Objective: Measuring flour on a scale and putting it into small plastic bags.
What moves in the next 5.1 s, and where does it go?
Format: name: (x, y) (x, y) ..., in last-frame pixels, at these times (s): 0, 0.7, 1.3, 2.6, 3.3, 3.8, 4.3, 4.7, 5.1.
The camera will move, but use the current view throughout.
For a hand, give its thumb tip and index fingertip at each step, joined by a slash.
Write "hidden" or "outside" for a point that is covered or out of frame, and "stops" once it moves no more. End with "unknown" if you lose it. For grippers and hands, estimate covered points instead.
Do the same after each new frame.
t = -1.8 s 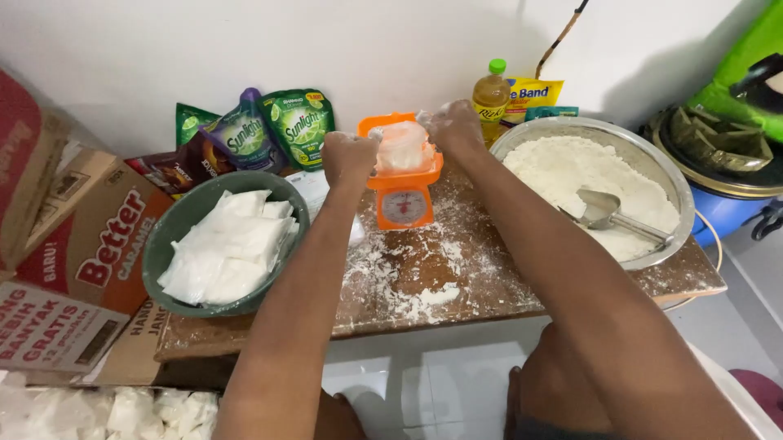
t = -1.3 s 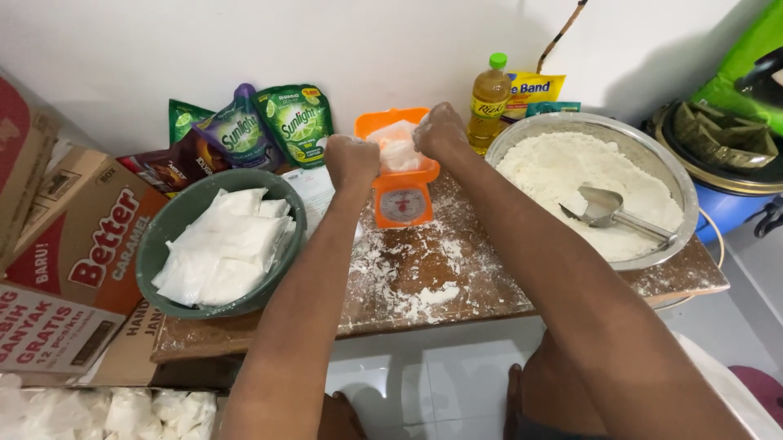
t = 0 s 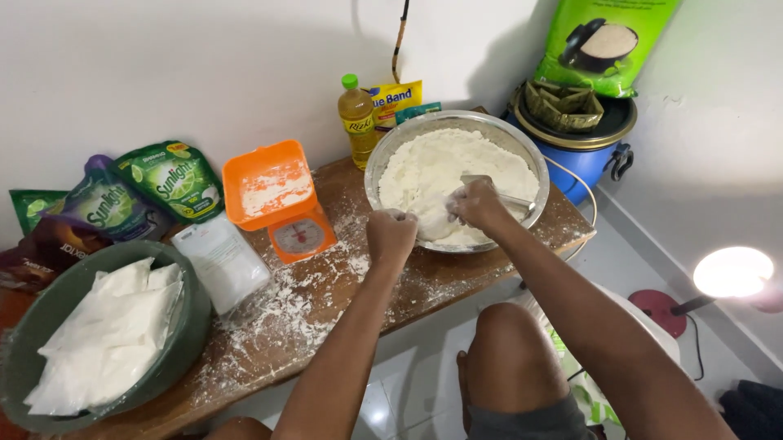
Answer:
metal scoop: (495, 194) (482, 188) (458, 170) (484, 193) (451, 197) (451, 185) (488, 191) (478, 197) hidden
left hand: (410, 225)/(413, 241) (410, 220)/(416, 236) (413, 215)/(420, 230) (422, 208)/(427, 218) (416, 212)/(422, 221) (414, 213)/(420, 220) (414, 212)/(420, 224) (415, 214)/(421, 228) (412, 207)/(416, 217)
right hand: (450, 205)/(448, 211) (495, 199)/(495, 195) (470, 176)/(473, 173) (493, 200)/(505, 194) (446, 184)/(448, 179) (452, 167)/(453, 163) (504, 198)/(503, 196) (486, 194)/(484, 190) (458, 195)/(462, 194)

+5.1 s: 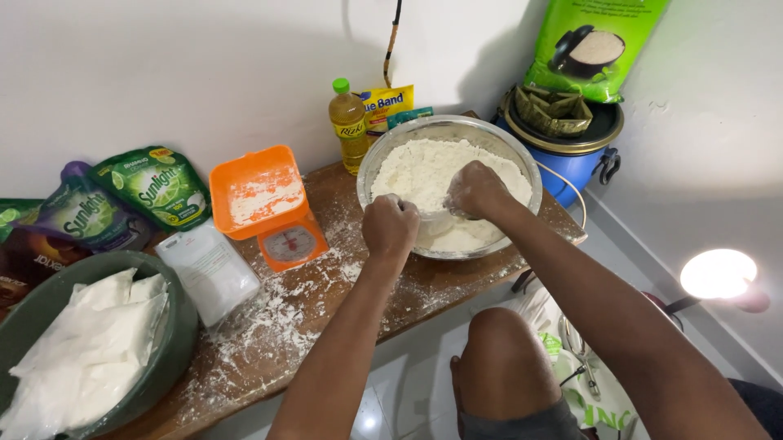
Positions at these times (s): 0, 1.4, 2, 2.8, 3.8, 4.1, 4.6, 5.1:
small clear plastic bag of flour: (434, 222) (441, 221) (446, 217) (449, 209) (424, 184) (307, 147) (253, 177) (250, 188)
left hand: (407, 213)/(410, 223) (433, 210)/(423, 213) (417, 221)/(420, 220) (410, 214)/(420, 224) (391, 179)/(392, 198) (266, 132)/(271, 136) (223, 173)/(211, 171) (209, 194)/(215, 190)
right hand: (452, 200)/(457, 199) (452, 202)/(453, 194) (466, 206)/(465, 202) (477, 205)/(473, 200) (450, 158)/(455, 162) (332, 117)/(341, 125) (268, 152)/(270, 156) (272, 161)/(274, 170)

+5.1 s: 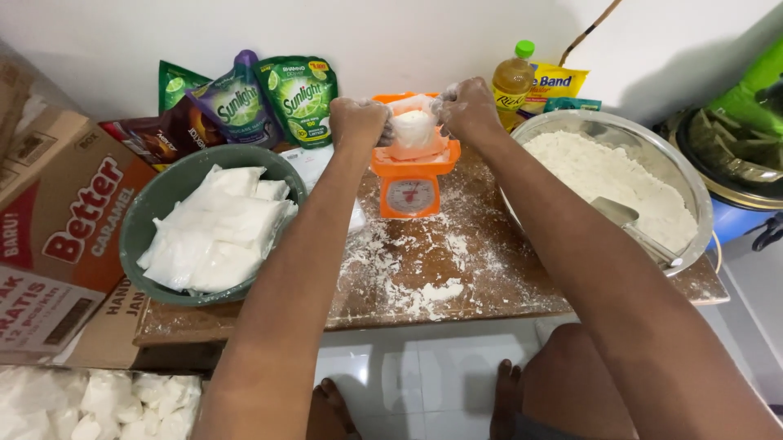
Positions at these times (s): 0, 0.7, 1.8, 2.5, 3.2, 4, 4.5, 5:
small clear plastic bag of flour: (412, 127) (413, 130) (412, 149) (411, 120) stops
left hand: (378, 120)/(387, 118) (383, 129)/(393, 138) (382, 145)/(386, 140) (381, 108)/(391, 104) (382, 124)/(386, 114) (366, 146)/(368, 145) (363, 248)/(364, 252) (360, 254)/(361, 255)
right hand: (438, 107)/(437, 116) (443, 116)/(440, 119) (441, 132)/(436, 134) (444, 95)/(434, 105) (430, 104)/(432, 118) (493, 108)/(487, 113) (492, 236)/(490, 248) (489, 236)/(487, 250)

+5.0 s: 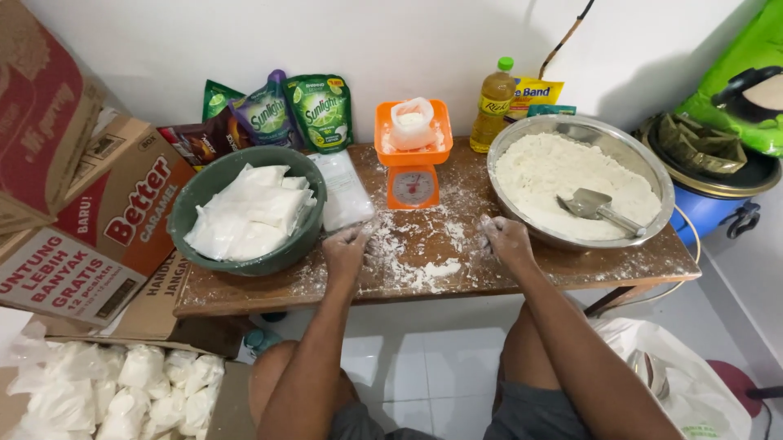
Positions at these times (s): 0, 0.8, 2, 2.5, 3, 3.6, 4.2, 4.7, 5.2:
small clear plastic bag of flour: (412, 125) (412, 125) (416, 99) (431, 192) (428, 243) (424, 244) stops
left hand: (370, 234)/(371, 236) (377, 136)/(377, 142) (389, 102)/(385, 107) (410, 193)/(411, 191) (410, 247)/(412, 241) (410, 239)/(408, 237) (399, 242)/(398, 238) (404, 236)/(405, 232) (404, 235)/(400, 235)
right hand: (482, 219)/(481, 233) (444, 123)/(439, 125) (438, 86)/(447, 98) (448, 178)/(446, 189) (446, 235)/(445, 236) (439, 236)/(438, 237) (436, 239)/(440, 233) (436, 228)/(435, 223) (435, 229)/(448, 229)

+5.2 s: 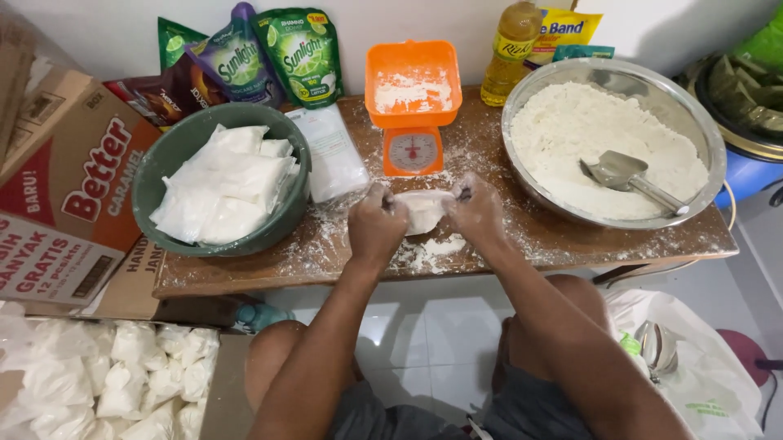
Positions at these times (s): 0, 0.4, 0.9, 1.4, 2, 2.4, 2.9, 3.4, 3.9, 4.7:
left hand: (400, 209)/(396, 209) (399, 209)/(396, 209) (405, 216)/(400, 204) (399, 210)/(398, 202) (415, 210)/(409, 197) (405, 194)/(409, 183) (399, 196)/(404, 188) (399, 185)/(412, 179) (412, 214)/(405, 157) (432, 229)/(425, 217)
right hand: (436, 202)/(452, 201) (437, 195)/(449, 198) (444, 191)/(449, 191) (441, 202)/(454, 196) (451, 192)/(447, 191) (453, 188)/(454, 181) (448, 191)/(451, 184) (453, 188)/(456, 176) (461, 179)/(461, 172) (444, 217)/(440, 214)

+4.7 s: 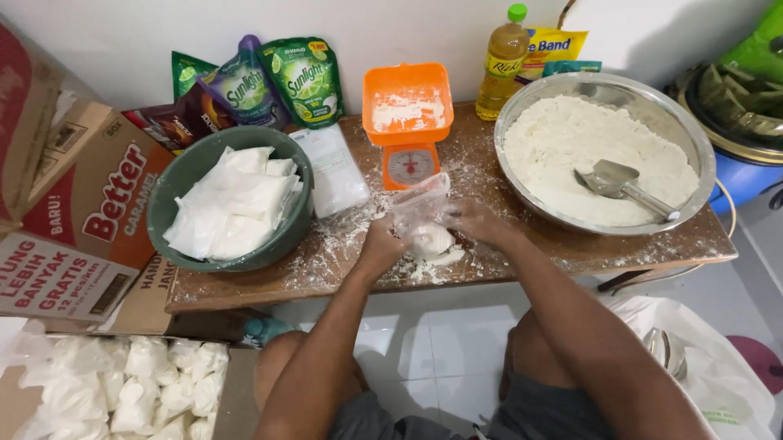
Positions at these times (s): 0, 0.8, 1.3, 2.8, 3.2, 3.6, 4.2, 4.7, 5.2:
small clear plastic bag of flour: (425, 220) (424, 222) (424, 222) (426, 239) stops
left hand: (428, 240)/(421, 229) (416, 220)/(417, 220) (407, 206)/(411, 213) (411, 226)/(408, 212) (402, 233)/(407, 219) (406, 224)/(407, 219) (408, 232)/(412, 228) (415, 225)/(418, 221) (402, 232)/(408, 232)
right hand: (440, 228)/(436, 225) (436, 232)/(432, 223) (439, 222)/(435, 219) (440, 226)/(437, 217) (447, 220)/(446, 207) (441, 212)/(441, 211) (439, 219)/(441, 204) (443, 208)/(438, 206) (446, 227)/(440, 211)

